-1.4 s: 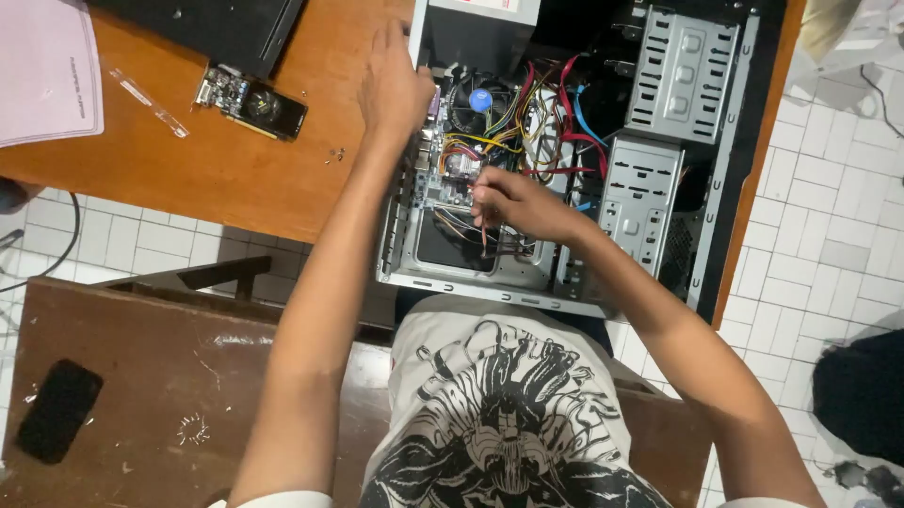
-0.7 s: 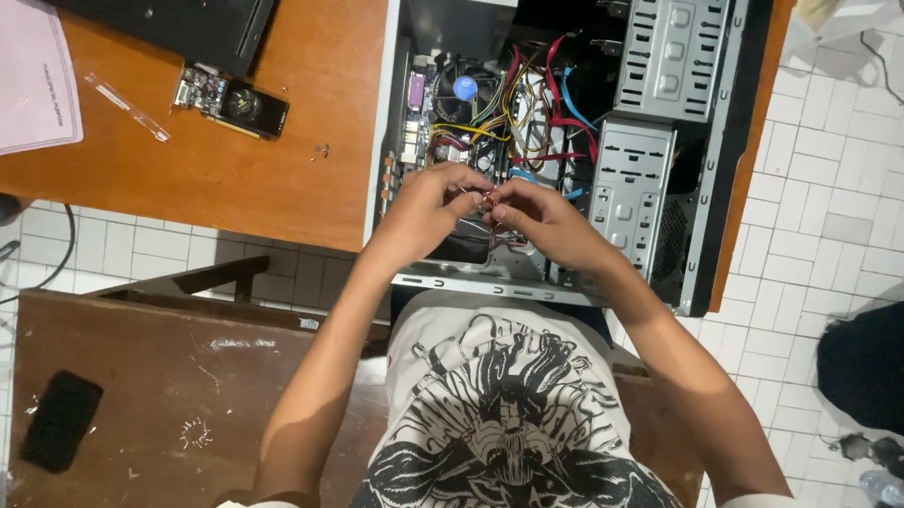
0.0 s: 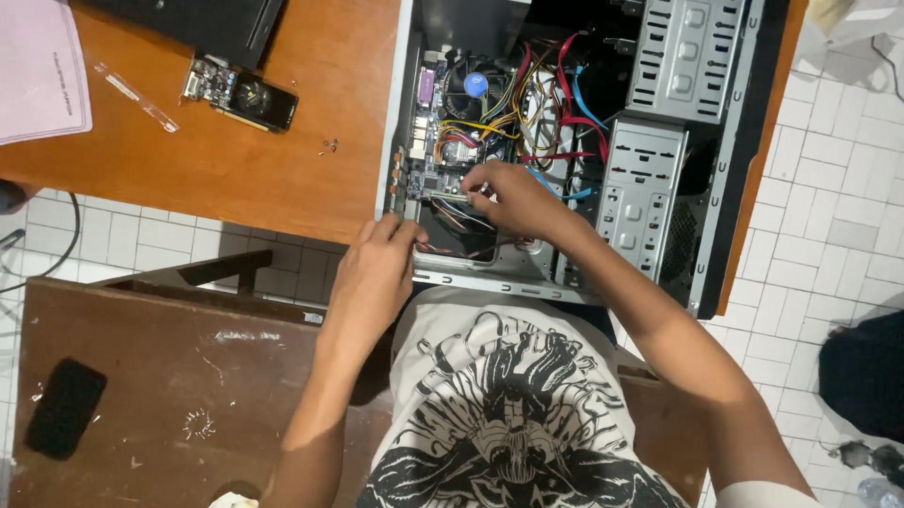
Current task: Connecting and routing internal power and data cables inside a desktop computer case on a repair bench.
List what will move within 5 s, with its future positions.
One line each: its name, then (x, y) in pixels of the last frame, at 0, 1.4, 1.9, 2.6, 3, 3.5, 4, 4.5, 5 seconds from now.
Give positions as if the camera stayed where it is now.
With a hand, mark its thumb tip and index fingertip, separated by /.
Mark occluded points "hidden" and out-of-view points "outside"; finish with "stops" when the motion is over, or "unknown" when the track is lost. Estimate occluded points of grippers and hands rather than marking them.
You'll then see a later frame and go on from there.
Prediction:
thin multicolored front-panel wire bundle with small black connectors: (460, 217) (441, 209) (444, 208) (496, 213) (499, 203) (498, 200) (497, 202) (498, 204) (495, 209)
left hand: (403, 255)/(423, 243) (434, 248)/(430, 249) (407, 230)/(400, 184) (491, 209)/(493, 193) (490, 193)/(491, 179) (487, 181)/(496, 176) (486, 188)/(494, 175) (492, 196)/(493, 172) (490, 197)/(499, 174)
right hand: (468, 198)/(464, 192) (443, 208)/(448, 212) (438, 207)/(446, 213) (488, 195)/(495, 222) (499, 207)/(501, 180) (504, 192)/(503, 183) stops

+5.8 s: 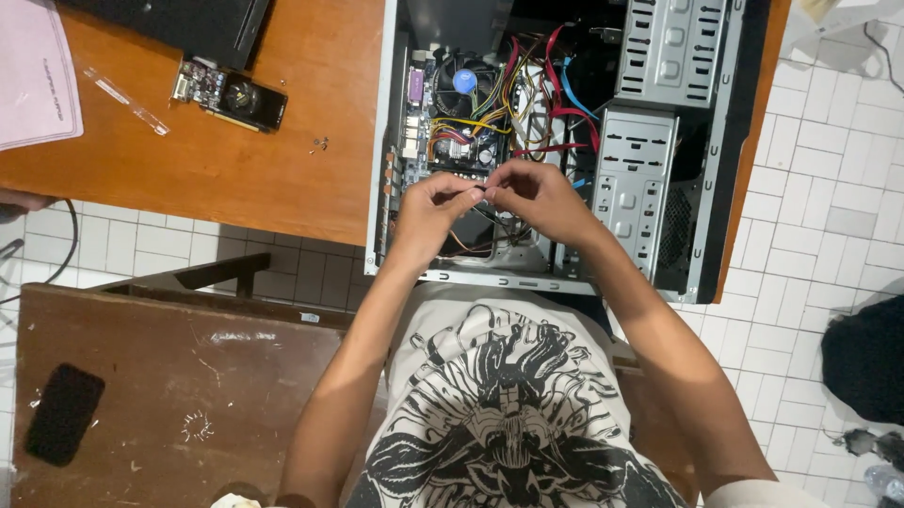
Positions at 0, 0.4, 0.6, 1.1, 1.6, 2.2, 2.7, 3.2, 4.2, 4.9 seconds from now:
thin multicolored front-panel wire bundle with small black connectors: (480, 210) (482, 207) (481, 206) (484, 206) (488, 202) (444, 192) (438, 197) stops
left hand: (484, 192)/(481, 181) (481, 185)/(482, 177) (476, 181)/(478, 177) (472, 177)/(479, 173) (474, 247)/(476, 247) (463, 268)/(456, 279) stops
right hand: (488, 195)/(485, 191) (490, 190)/(486, 188) (488, 187)/(484, 185) (498, 173)/(489, 181) (478, 179)/(479, 179) (431, 191)/(437, 187) (429, 197)/(434, 191) (427, 199)/(432, 191) (429, 207)/(431, 197) (439, 210)/(435, 189)

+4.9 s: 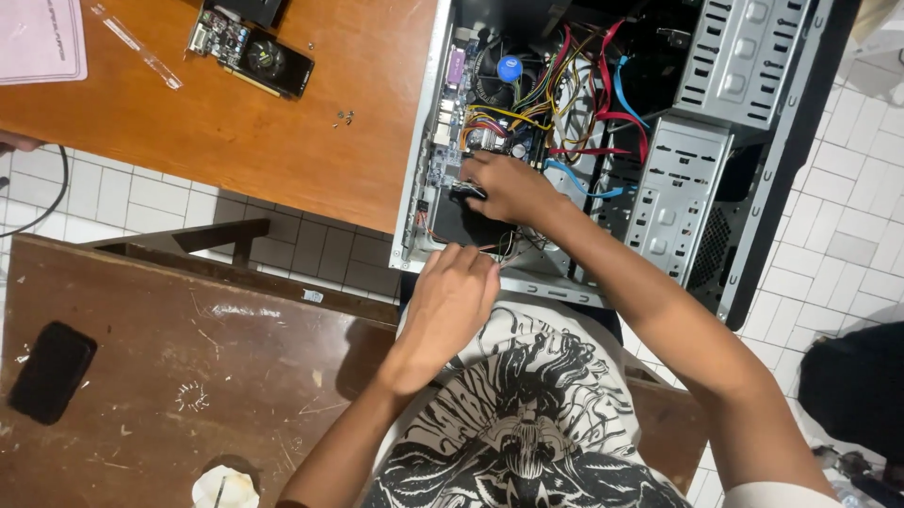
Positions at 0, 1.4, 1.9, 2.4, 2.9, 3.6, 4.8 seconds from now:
left hand: (496, 268)/(487, 275) (497, 267)/(486, 275) (496, 267)/(484, 276) (496, 268)/(484, 277) (496, 268)/(485, 276) (496, 266)/(484, 274) (471, 205)/(466, 192)
right hand: (469, 203)/(467, 180) (453, 188)/(462, 182) (448, 195)/(456, 187) (467, 197)/(463, 181) (455, 188)/(459, 185) (463, 185)/(467, 179) (483, 191)/(480, 192)

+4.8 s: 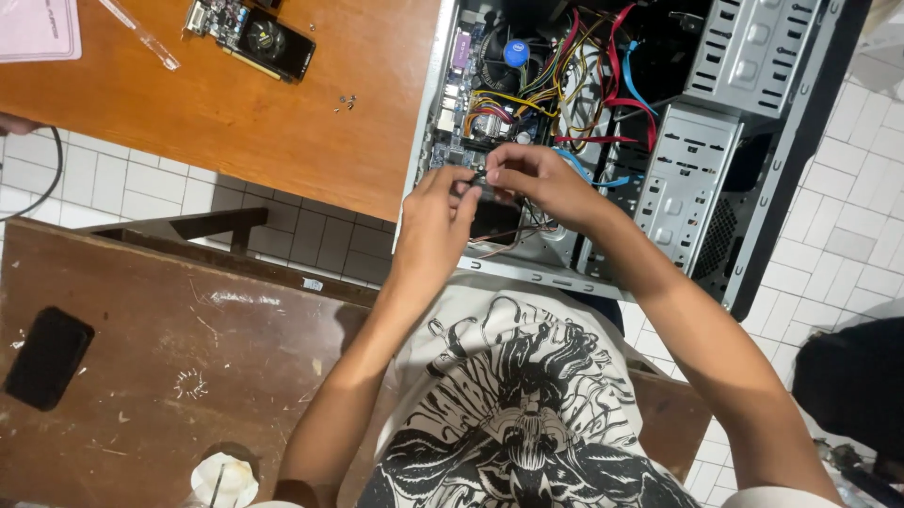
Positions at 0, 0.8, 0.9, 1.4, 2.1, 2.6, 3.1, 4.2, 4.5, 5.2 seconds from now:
thin multicolored front-panel wire bundle with small black connectors: (487, 183) (523, 176) (524, 173) (540, 173) (511, 166) (516, 174) (515, 175) (503, 170) (506, 175) (499, 180)
left hand: (475, 190)/(470, 177) (478, 190)/(489, 146) (484, 189)/(504, 151) (503, 155)/(508, 157) (509, 172)/(511, 161) (499, 185)/(515, 151) (483, 194)/(502, 162) (490, 163)/(495, 151) (491, 164)/(495, 151) (495, 192)/(489, 188)
right hand: (488, 177)/(484, 178) (518, 154)/(510, 159) (524, 153)/(513, 157) (552, 158)/(538, 162) (504, 181)/(509, 178) (531, 152)/(527, 158) (532, 158)/(520, 173) (506, 168)/(501, 165) (509, 167)/(503, 167) (497, 164)/(493, 161)

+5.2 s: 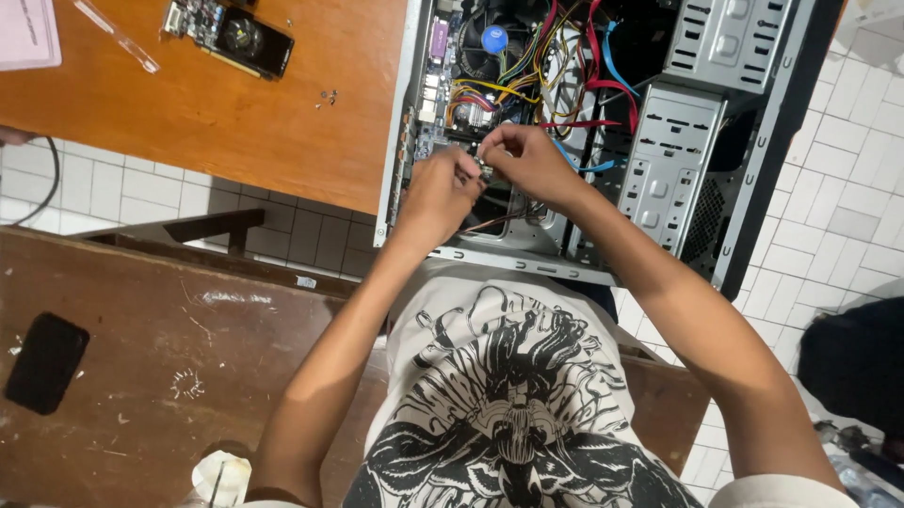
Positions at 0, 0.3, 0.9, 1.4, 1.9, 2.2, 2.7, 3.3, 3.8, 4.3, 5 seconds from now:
thin multicolored front-panel wire bundle with small black connectors: (483, 169) (488, 165) (494, 171) (517, 167) (513, 166) (469, 162) (455, 165) stops
left hand: (479, 182)/(473, 178) (478, 185)/(491, 166) (493, 197)/(457, 151) (510, 187)/(503, 167) (504, 245)/(505, 244) (521, 253)/(512, 258) (515, 254)/(509, 260) stops
right hand: (481, 153)/(476, 151) (466, 167)/(464, 150) (491, 141)/(483, 140) (504, 132)/(504, 146) (498, 128)/(495, 129) (450, 162)/(453, 155) (444, 164)/(453, 159) (440, 170)/(451, 162) (438, 171)/(451, 163) (436, 176)/(445, 167) (450, 175)/(450, 162)

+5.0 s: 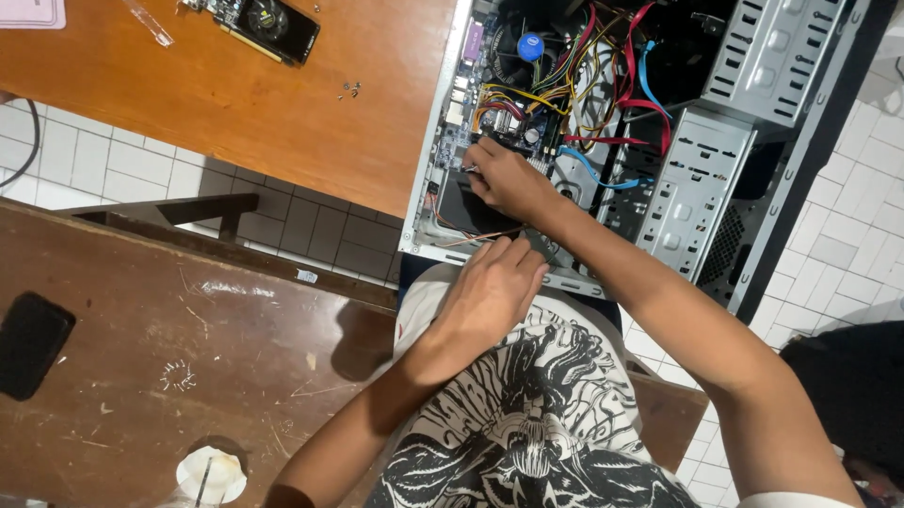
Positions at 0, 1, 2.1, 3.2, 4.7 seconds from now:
thin multicolored front-panel wire bundle with small black connectors: (473, 172) (474, 170) (476, 172) (477, 156) (531, 166)
left hand: (543, 267)/(531, 275) (544, 264)/(532, 271) (544, 264)/(532, 270) (548, 265)/(537, 266) (519, 162)/(519, 164)
right hand: (472, 180)/(473, 167) (471, 173)/(472, 164) (465, 173)/(471, 167) (475, 151)/(474, 150) (549, 148)/(530, 164)

